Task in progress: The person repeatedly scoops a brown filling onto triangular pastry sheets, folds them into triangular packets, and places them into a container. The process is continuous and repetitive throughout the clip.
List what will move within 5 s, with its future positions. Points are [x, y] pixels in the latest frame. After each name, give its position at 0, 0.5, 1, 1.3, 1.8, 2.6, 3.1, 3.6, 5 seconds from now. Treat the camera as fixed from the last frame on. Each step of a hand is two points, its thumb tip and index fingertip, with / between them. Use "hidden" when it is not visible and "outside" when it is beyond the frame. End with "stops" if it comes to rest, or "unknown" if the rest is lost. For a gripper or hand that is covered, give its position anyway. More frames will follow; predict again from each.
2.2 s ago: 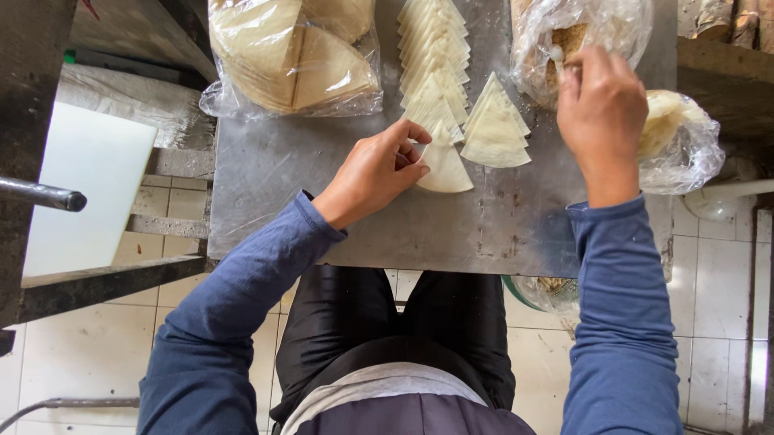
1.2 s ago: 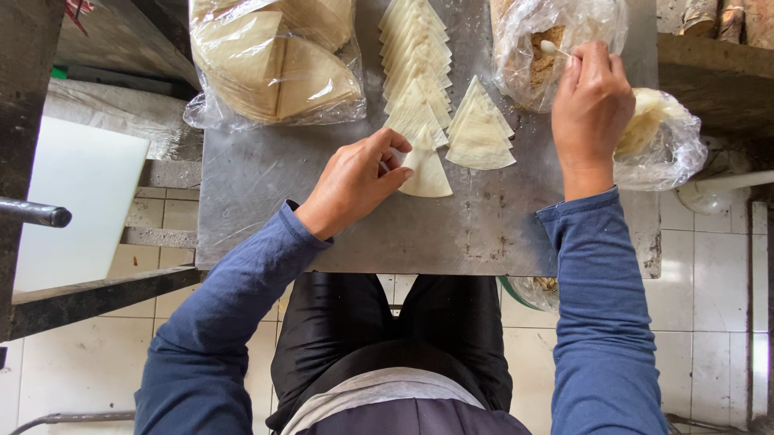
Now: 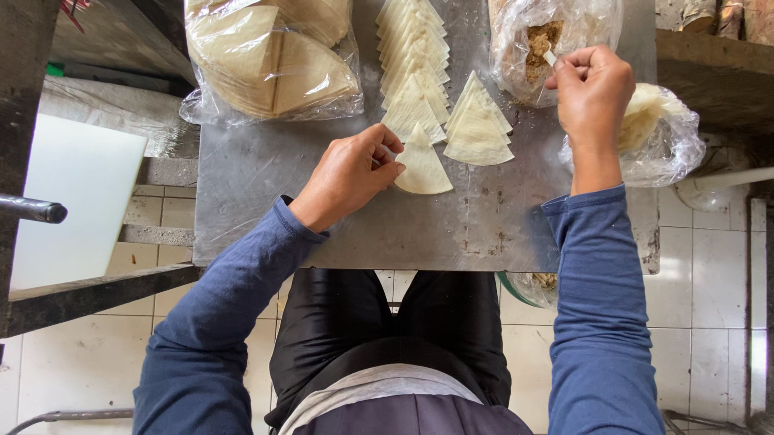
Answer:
small white plastic spoon: [549, 57] [581, 64] [452, 152] [431, 166] [432, 171] [541, 84] stops
left hand: [399, 167]/[393, 151] [397, 168]/[392, 151] [394, 169]/[390, 151] [392, 169]/[390, 154] [393, 168]/[391, 153] [398, 163]/[396, 150] [404, 175]/[399, 157] [402, 179]/[404, 157] [407, 180]/[406, 175]
right hand: [561, 60]/[561, 62] [601, 71]/[600, 69] [479, 154]/[476, 151] [452, 175]/[454, 168] [468, 183]/[460, 177] [531, 91]/[549, 66] [445, 185]/[438, 175] [419, 185]/[418, 172] [427, 181]/[421, 174]

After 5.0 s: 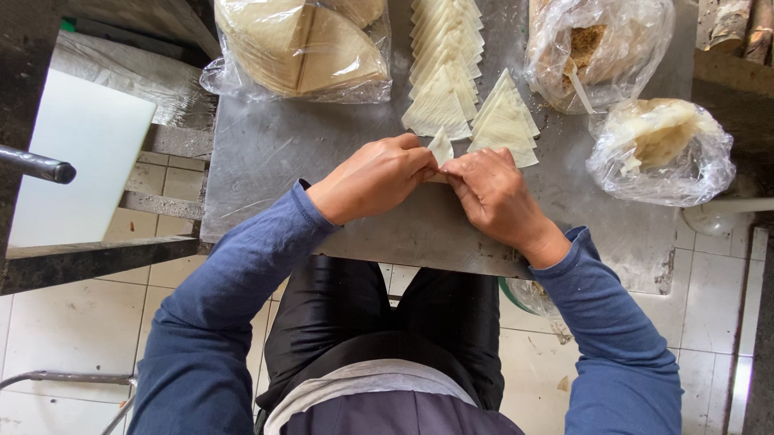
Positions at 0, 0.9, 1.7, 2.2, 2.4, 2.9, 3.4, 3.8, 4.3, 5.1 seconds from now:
triangular pastry sheet: [440, 163] [441, 158] [438, 148] [436, 144] [442, 147] [439, 165] [434, 148] [451, 137] [574, 327] hidden
left hand: [430, 175]/[429, 170] [429, 173]/[426, 165] [421, 154]/[423, 146] [423, 151]/[425, 133] [427, 162]/[424, 144] [429, 175]/[415, 170] [409, 132]/[413, 117] [410, 120]/[406, 114] [411, 127]/[401, 119] [410, 129]/[404, 125]
right hand: [450, 178]/[446, 170] [442, 181]/[447, 163] [439, 161]/[443, 153] [440, 156]/[445, 146] [440, 156]/[445, 138] [442, 189]/[443, 162] [430, 170]/[439, 116] [458, 144]/[462, 132] [576, 338]/[583, 321] [661, 296]/[676, 295]

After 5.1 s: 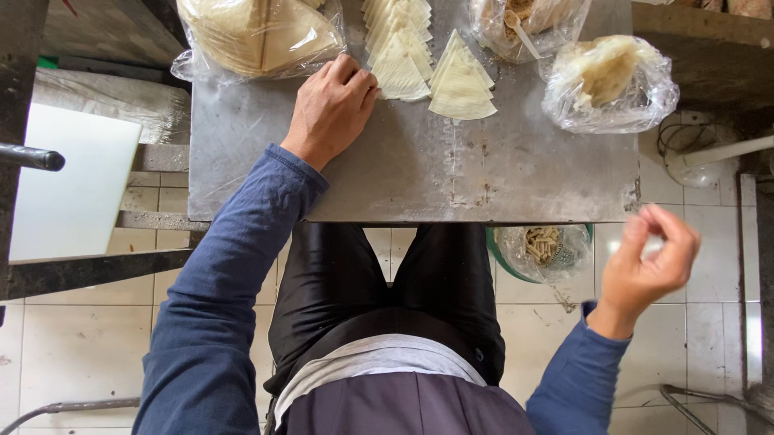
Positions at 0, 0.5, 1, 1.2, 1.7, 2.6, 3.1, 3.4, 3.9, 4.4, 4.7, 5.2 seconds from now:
small white plastic spoon: [524, 37] [524, 37] [524, 37] [524, 37] [524, 37] [524, 22] [528, 8] [519, 14] [547, 18] [432, 105] [420, 100] [410, 101]
triangular pastry sheet: [461, 97] [458, 88] [480, 44] [489, 14] [410, 88] [414, 114] stops
left hand: [375, 90]/[369, 86] [380, 94]/[374, 90] [382, 94]/[375, 92] [383, 95]/[375, 92] [390, 89]/[390, 78] [390, 108]/[384, 97] [387, 112]/[384, 99] stops
right hand: [632, 218]/[644, 214] [457, 109]/[457, 100] [497, 22]/[497, 28] outside [415, 117]/[411, 104] [528, 45]/[535, 28] [540, 16]/[541, 12] [530, 16]/[525, 15] [558, 21]/[555, 17] [450, 111]/[446, 106] [440, 114]/[434, 105] [442, 122]/[430, 109]

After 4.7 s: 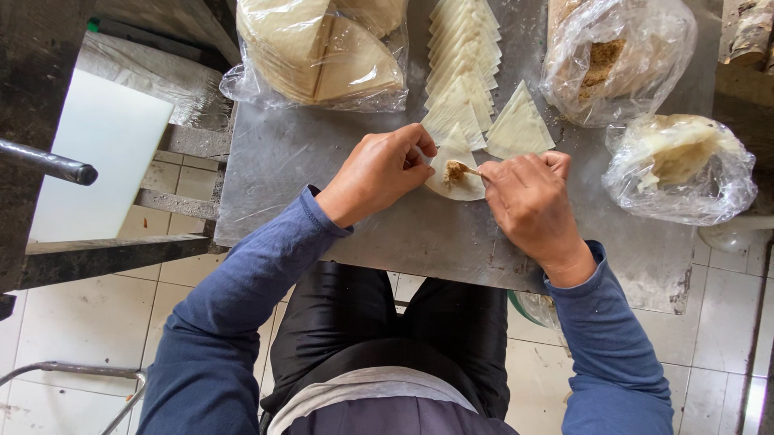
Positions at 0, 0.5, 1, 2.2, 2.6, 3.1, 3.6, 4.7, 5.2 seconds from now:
small white plastic spoon: [470, 170] [460, 172] [579, 125] [596, 101] stops
left hand: [430, 172]/[425, 154] [429, 172]/[426, 153] [428, 170]/[424, 153] [440, 180]/[442, 163] [435, 186]/[441, 174] [434, 196]/[440, 182] [440, 192]/[440, 178] [439, 183]/[435, 173] [441, 166]/[437, 156]
right hand: [485, 178]/[482, 171] [487, 188]/[477, 176] [601, 138]/[595, 133] [461, 192]/[460, 179] [458, 190]/[457, 181] [453, 203]/[451, 184] [457, 196]/[456, 187] [450, 186]/[456, 170] [451, 177]/[452, 160]

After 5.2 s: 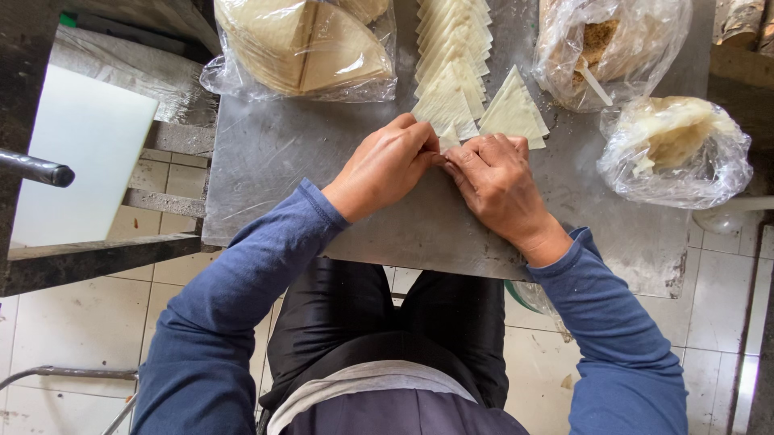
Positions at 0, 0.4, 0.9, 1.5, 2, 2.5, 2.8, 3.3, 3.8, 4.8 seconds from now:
triangular pastry sheet: [446, 149] [446, 146] [447, 143] [446, 167] [443, 149] [445, 142] [524, 161] hidden hidden hidden
ridged triangular pastry sheet: [445, 114] [445, 114] [445, 114] [445, 114] [445, 114] [445, 114] [445, 114] [445, 114] [445, 114] [515, 52]
left hand: [435, 156]/[430, 146] [436, 156]/[431, 143] [441, 147]/[433, 141] [425, 179]/[427, 173] [422, 137]/[425, 121] [412, 127]/[415, 119] [412, 127]/[411, 118] [417, 126]/[403, 116] [415, 120]/[399, 115] [423, 112]/[415, 106]
right hand: [445, 168]/[446, 150] [445, 157]/[450, 145] [450, 155]/[454, 144] [450, 189]/[449, 164] [429, 179]/[449, 110] [452, 148]/[455, 136] [531, 177]/[535, 167] [614, 312]/[617, 311] [684, 316]/[686, 315] [519, 44]/[523, 49]

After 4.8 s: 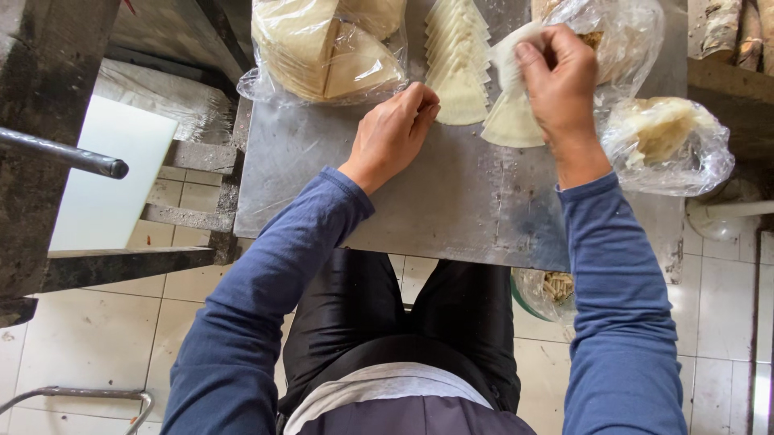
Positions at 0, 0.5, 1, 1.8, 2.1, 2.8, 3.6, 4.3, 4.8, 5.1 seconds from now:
small white plastic spoon: [585, 83] [585, 83] [580, 72] [578, 67] [577, 66] [598, 59] [476, 140] [514, 118] [577, 63] [577, 63]
ridged triangular pastry sheet: [514, 56] [456, 131] [462, 153] stops
left hand: [435, 107]/[428, 102] [443, 119]/[436, 113] [447, 146]/[440, 125] [444, 153]/[438, 134] [443, 154]/[437, 133] [441, 154]/[433, 133] [438, 154]/[433, 133] [437, 149]/[433, 131] [440, 151]/[439, 135] [444, 158]/[443, 140]
right hand: [518, 45]/[522, 50] [459, 153]/[453, 134] [589, 80]/[599, 72] [590, 79]/[593, 77] [585, 72]/[586, 76] [611, 66]/[607, 64] [489, 153]/[489, 143] [536, 136]/[537, 135] [545, 123]/[548, 116] [489, 177]/[483, 162]

